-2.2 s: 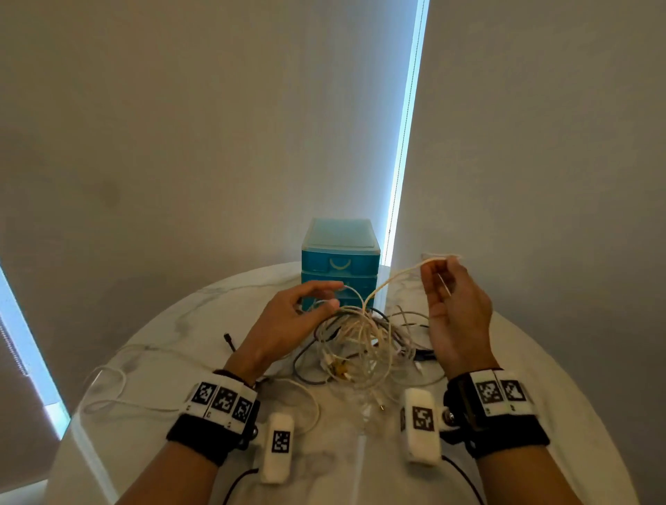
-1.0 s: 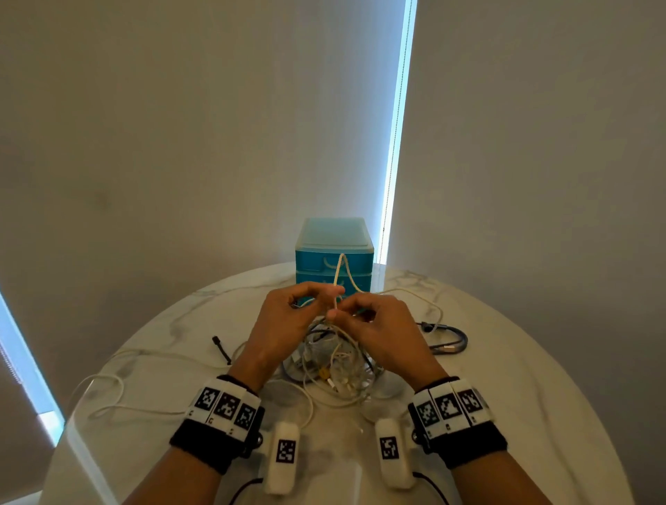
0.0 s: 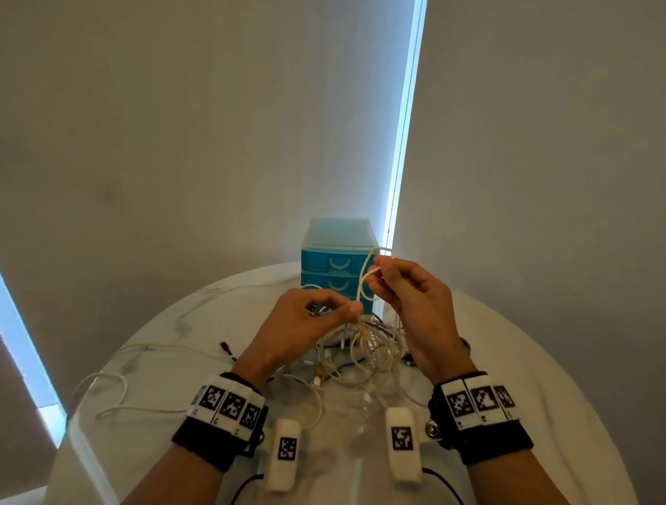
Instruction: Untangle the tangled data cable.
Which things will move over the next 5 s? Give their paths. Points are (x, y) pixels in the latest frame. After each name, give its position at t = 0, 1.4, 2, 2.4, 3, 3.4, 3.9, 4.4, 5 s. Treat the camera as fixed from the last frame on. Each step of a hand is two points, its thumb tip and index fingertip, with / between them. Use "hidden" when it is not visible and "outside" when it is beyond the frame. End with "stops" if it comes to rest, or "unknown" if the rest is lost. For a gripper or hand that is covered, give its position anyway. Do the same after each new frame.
tangled bunch of white data cables: (359, 344) (357, 330) (320, 344) (321, 340) (357, 333) (340, 344) (319, 341) (317, 353) (315, 352)
left hand: (356, 303)/(358, 306) (326, 304)/(331, 300) (325, 285)/(326, 287) (303, 263)/(303, 262) (342, 316)/(337, 310) (355, 313)/(350, 287) (305, 276)/(303, 273) (311, 271)/(306, 270) (314, 269)/(312, 265)
right hand: (391, 264)/(381, 261) (430, 266)/(423, 254) (336, 312)/(349, 282) (358, 311)/(357, 292) (416, 263)/(401, 262) (376, 267)/(358, 263) (341, 334)/(346, 319) (321, 321)/(324, 314) (326, 297)/(324, 310)

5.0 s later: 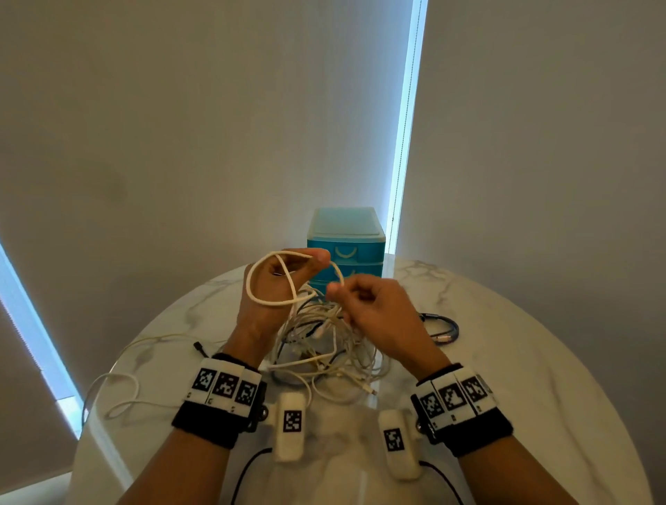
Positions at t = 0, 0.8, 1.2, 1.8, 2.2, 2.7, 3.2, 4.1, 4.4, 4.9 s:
tangled bunch of white data cables: (325, 338) (312, 346) (308, 343) (311, 353) (310, 339) (313, 342) (333, 304) (321, 344) (316, 342) (308, 345)
left hand: (322, 257)/(320, 253) (312, 254)/(313, 251) (293, 229)/(269, 227) (310, 264)/(307, 302) (264, 245)/(288, 285) (188, 225)/(237, 249) (247, 244)/(272, 270) (195, 218)/(197, 226) (223, 176)/(233, 193) (225, 189)/(233, 205)
right hand: (334, 284)/(333, 298) (314, 301)/(326, 274) (317, 274)/(312, 281) (241, 212)/(232, 180) (312, 260)/(301, 247) (304, 265)/(316, 269) (371, 208)/(356, 212) (337, 310)/(339, 297) (312, 289)/(308, 248) (305, 257)/(307, 289)

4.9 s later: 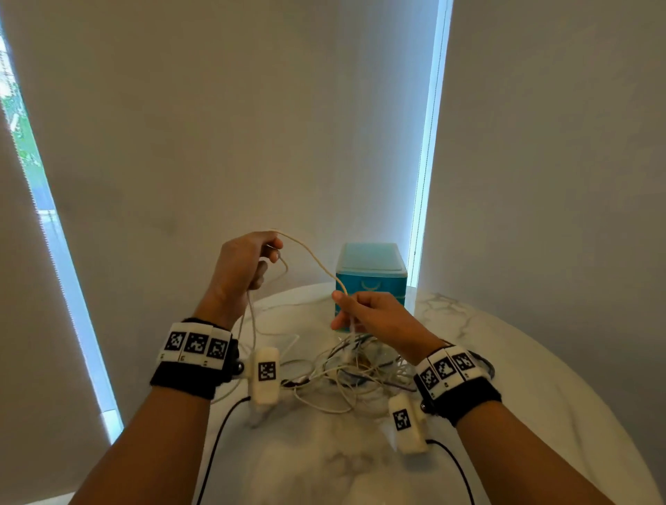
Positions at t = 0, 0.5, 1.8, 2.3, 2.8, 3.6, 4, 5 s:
tangled bunch of white data cables: (338, 370) (345, 367) (355, 373) (340, 378) (312, 368) (357, 361) (353, 362) (323, 346)
left hand: (273, 233)/(279, 246) (273, 273)/(249, 249) (326, 262)/(373, 283) (318, 229)/(366, 262) (330, 288)/(326, 268) (212, 303)/(232, 285) (172, 299)/(187, 291) (176, 284)/(151, 289)
right hand: (338, 292)/(337, 319) (354, 268)/(345, 268) (354, 317)/(365, 303) (327, 331)/(330, 321) (325, 288)/(310, 299) (395, 284)/(382, 295) (388, 284)/(375, 297) (317, 285)/(302, 300)

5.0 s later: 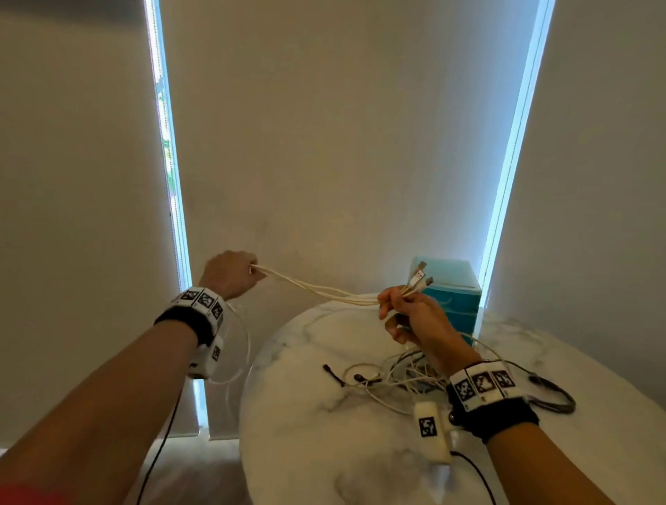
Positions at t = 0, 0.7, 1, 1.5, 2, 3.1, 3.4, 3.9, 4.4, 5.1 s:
tangled bunch of white data cables: (395, 349) (409, 374) (423, 377) (440, 388) (439, 390) (440, 376) (435, 376) (440, 372) (430, 376) (444, 378)
dark blue multi-head charging cable: (543, 390) (543, 390) (543, 390) (543, 390) (543, 390) (517, 385) (508, 385) (526, 332) (434, 323) (497, 366)
left hand: (271, 278)/(253, 280) (412, 291)/(413, 290) (465, 310)/(467, 321) (458, 319)/(461, 358) (449, 335)/(452, 359) (394, 290)/(392, 323) (412, 310)/(404, 328) (419, 300)/(411, 321) (434, 307)/(434, 313) (434, 336)/(415, 325)
right hand: (396, 292)/(382, 303) (382, 313)/(370, 330) (429, 342)/(419, 358) (462, 337)/(461, 354) (468, 329)/(452, 344) (534, 370)/(526, 362) (525, 404)/(517, 390) (548, 336)/(550, 313) (440, 341)/(449, 323) (516, 310)/(497, 307)

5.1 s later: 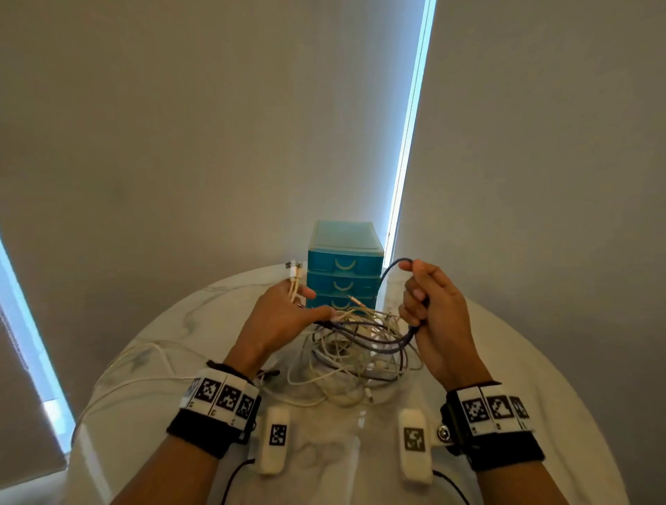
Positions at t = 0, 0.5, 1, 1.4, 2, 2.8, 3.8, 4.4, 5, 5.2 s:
tangled bunch of white data cables: (349, 352) (351, 356) (315, 356) (312, 359) (337, 357) (358, 362) (351, 366) (358, 337) (356, 337) (349, 330)
dark blue multi-head charging cable: (401, 333) (392, 361) (395, 252) (389, 282) (415, 272) (406, 261) (405, 267) (471, 298) (445, 270) (445, 275)
left hand: (337, 306)/(315, 297) (360, 313)/(359, 301) (320, 269)/(316, 272) (322, 277)/(319, 279) (335, 329)/(331, 331) (377, 304)/(375, 304) (363, 311)/(345, 298) (340, 293)/(345, 276) (356, 305)/(346, 298) (349, 301)/(338, 293)
right hand: (418, 268)/(400, 267) (375, 279)/(356, 275) (433, 245)/(445, 237) (360, 297)/(392, 280) (454, 267)/(459, 257) (425, 266)/(430, 268) (382, 289)/(382, 291) (427, 261)/(408, 256) (471, 272)/(463, 261) (483, 275)/(465, 265)

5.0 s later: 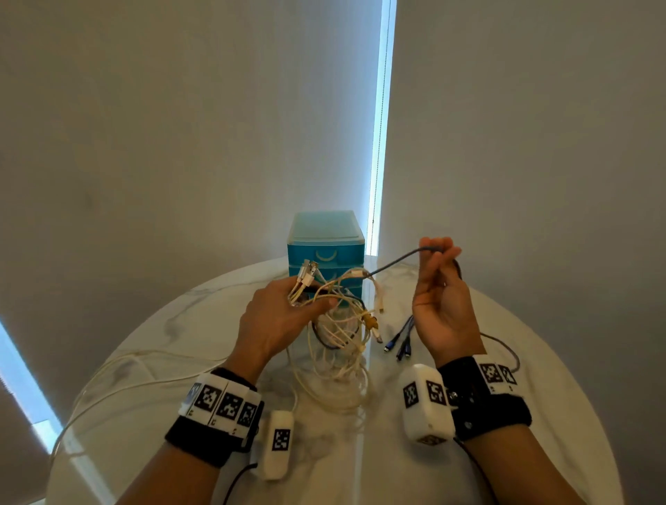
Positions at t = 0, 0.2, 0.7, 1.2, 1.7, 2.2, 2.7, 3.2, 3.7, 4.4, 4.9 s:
tangled bunch of white data cables: (338, 328) (331, 321) (322, 324) (325, 332) (315, 318) (326, 339) (332, 318) (345, 335) (328, 317) (306, 343) (324, 350)
dark blue multi-head charging cable: (421, 252) (423, 257) (459, 325) (467, 327) (383, 296) (377, 267) (429, 231) (395, 282) (455, 252) (477, 339) (475, 340)
left hand: (336, 295)/(326, 289) (327, 292)/(318, 285) (316, 287)/(310, 275) (319, 295)/(321, 285) (280, 275)/(283, 279) (315, 308)/(310, 270) (298, 300)/(287, 312) (372, 295)/(364, 275) (288, 277)/(286, 286) (289, 294)/(292, 286) (337, 317)/(338, 280)
right hand: (448, 251)/(439, 241) (461, 253)/(442, 245) (358, 279)/(364, 287) (349, 300)/(339, 291) (377, 277)/(373, 291) (390, 254)/(380, 253) (467, 239)/(470, 224) (391, 242)/(381, 236) (478, 254)/(480, 240) (324, 296)/(334, 299) (353, 274)/(362, 269)

